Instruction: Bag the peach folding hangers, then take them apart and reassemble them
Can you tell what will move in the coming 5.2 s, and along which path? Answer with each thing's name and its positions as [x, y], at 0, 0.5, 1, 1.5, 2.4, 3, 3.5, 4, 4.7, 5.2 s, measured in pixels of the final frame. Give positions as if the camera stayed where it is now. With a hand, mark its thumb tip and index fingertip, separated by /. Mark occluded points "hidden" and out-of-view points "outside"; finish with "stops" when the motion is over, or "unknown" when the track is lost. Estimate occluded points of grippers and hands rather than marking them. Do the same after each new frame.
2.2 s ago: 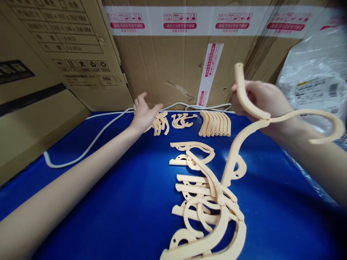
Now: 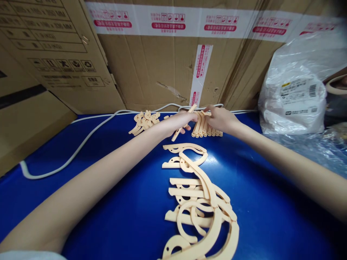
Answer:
peach folding hanger: [184, 121] [187, 113] [203, 90] [236, 115] [234, 117] [204, 119] [180, 118] [215, 115] [217, 123] [218, 125]
small peach hanger clip: hidden hidden hidden hidden hidden hidden hidden [159, 111] [159, 126] hidden
left hand: [202, 118]/[199, 119] [193, 85]/[191, 103] [186, 84]/[172, 103] [184, 111]/[180, 123] [162, 131]/[147, 113] [158, 122]/[142, 103] [173, 127]/[175, 135] [161, 102]/[162, 121] [171, 117]/[169, 113] [198, 137]/[198, 128]
right hand: [208, 116]/[206, 111] [186, 106]/[189, 113] [202, 92]/[200, 93] [215, 88]/[208, 90] [219, 86]/[212, 82] [222, 88]/[221, 85] [192, 119]/[193, 121] [207, 97]/[202, 110] [213, 123]/[209, 122] [215, 127]/[206, 125]

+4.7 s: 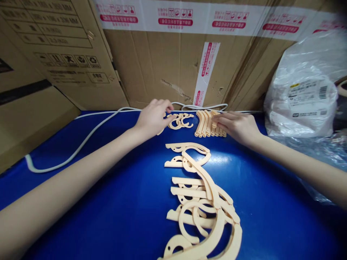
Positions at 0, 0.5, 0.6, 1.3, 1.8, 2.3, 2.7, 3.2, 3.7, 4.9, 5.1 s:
peach folding hanger: [216, 204] [216, 204] [216, 204] [216, 204] [216, 204] [207, 180] [227, 147] [265, 130] [193, 106] [191, 115] [192, 115]
small peach hanger clip: hidden hidden hidden hidden hidden hidden [181, 119] [156, 116] hidden hidden hidden
left hand: [175, 116]/[173, 112] [202, 137]/[202, 127] [201, 136]/[202, 127] [199, 138]/[200, 128] [197, 134]/[200, 121] [192, 134]/[192, 139] [187, 87]/[177, 105] [159, 104]/[153, 115] [190, 120]/[200, 121] [200, 117]/[202, 114] [202, 117]/[203, 114]
right hand: [218, 123]/[214, 122] [219, 127]/[210, 124] [219, 127]/[210, 125] [224, 128]/[222, 123] [223, 127]/[224, 125] [190, 149]/[203, 155] [204, 100]/[205, 105] [221, 98]/[213, 108] [229, 99]/[243, 92] [216, 116]/[216, 113] [217, 115]/[217, 112]

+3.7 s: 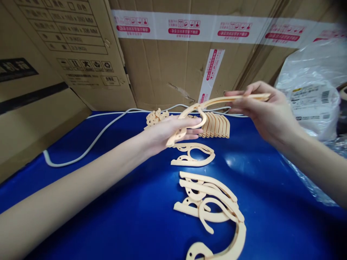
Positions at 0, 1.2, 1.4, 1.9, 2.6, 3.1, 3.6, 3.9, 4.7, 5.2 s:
peach folding hanger: [200, 108] [197, 117] [198, 117] [198, 118] [208, 115] [219, 103] [219, 116] [215, 117] [221, 115] [260, 144]
left hand: [198, 120]/[206, 121] [206, 118]/[207, 115] [207, 119]/[208, 116] [208, 117]/[208, 116] [211, 98]/[207, 105] [197, 106]/[195, 117] [197, 120]/[186, 132] [200, 119]/[190, 131] [206, 109]/[199, 123] [191, 112]/[192, 119]
right hand: [234, 102]/[247, 96] [221, 118]/[220, 115] [222, 117]/[221, 114] [223, 119]/[220, 114] [220, 105]/[220, 111] [222, 106]/[217, 97] [218, 121]/[217, 119] [223, 128]/[211, 119] [228, 124]/[221, 122] [227, 112]/[221, 120]

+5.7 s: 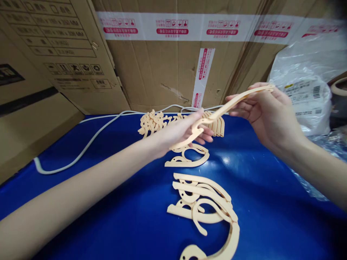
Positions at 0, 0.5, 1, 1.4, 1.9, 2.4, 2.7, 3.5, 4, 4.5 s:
peach folding hanger: [220, 113] [196, 125] [226, 103] [219, 118] [219, 126] [219, 127] hidden hidden hidden hidden
peach folding hanger: [190, 155] [190, 155] [190, 155] [190, 155] [189, 154] [198, 148] [210, 140] [272, 116] [187, 119] [175, 126]
left hand: [205, 113]/[211, 136] [194, 125]/[193, 140] [152, 109]/[156, 117] [153, 114]/[147, 115] [175, 151]/[175, 146] [189, 138]/[183, 143] [187, 106]/[182, 120] [165, 107]/[161, 106] [194, 129]/[199, 120] [186, 131]/[186, 121]
right hand: [244, 95]/[249, 91] [204, 131]/[204, 134] [224, 104]/[226, 111] [222, 122]/[220, 124] [221, 128]/[214, 127] [207, 131]/[203, 125] [197, 116]/[194, 114] [241, 85]/[232, 80] [212, 117]/[214, 114] [222, 106]/[217, 116]

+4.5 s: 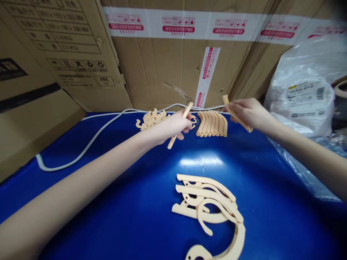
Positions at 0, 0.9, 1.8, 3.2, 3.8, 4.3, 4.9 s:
peach folding hanger: [181, 124] [194, 116] [213, 105] [220, 125] [216, 122] hidden hidden
peach folding hanger: [227, 219] [227, 219] [227, 219] [227, 219] [227, 219] [219, 202] [219, 203]
peach hanger arm: [235, 116] [225, 123] [226, 127] hidden hidden hidden hidden
left hand: [192, 130]/[192, 119] [207, 102]/[206, 111] [199, 97]/[190, 117] [183, 117]/[180, 121] [199, 174]/[191, 160] [189, 179]/[187, 172] [197, 132]/[198, 128]
right hand: [227, 106]/[222, 115] [226, 109]/[224, 112] [220, 113]/[220, 119] [211, 113]/[209, 124] [208, 123]/[205, 123] stops

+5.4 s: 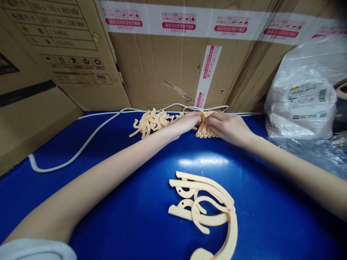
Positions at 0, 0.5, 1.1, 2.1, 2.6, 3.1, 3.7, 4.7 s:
peach folding hanger: [219, 207] [219, 207] [219, 207] [219, 207] [219, 207] [212, 190] [212, 143] [217, 116]
left hand: [202, 120]/[210, 119] [203, 120]/[211, 119] [203, 121]/[211, 119] [204, 123]/[212, 119] [200, 119]/[206, 112] [188, 150]/[183, 152] [188, 105]/[188, 115] [165, 97]/[172, 115]
right hand: [209, 126]/[205, 124] [209, 126]/[206, 123] [207, 127]/[205, 124] [225, 123]/[225, 122] [220, 127]/[219, 125] [188, 167]/[188, 159] [194, 106]/[198, 106] [237, 84]/[235, 82]

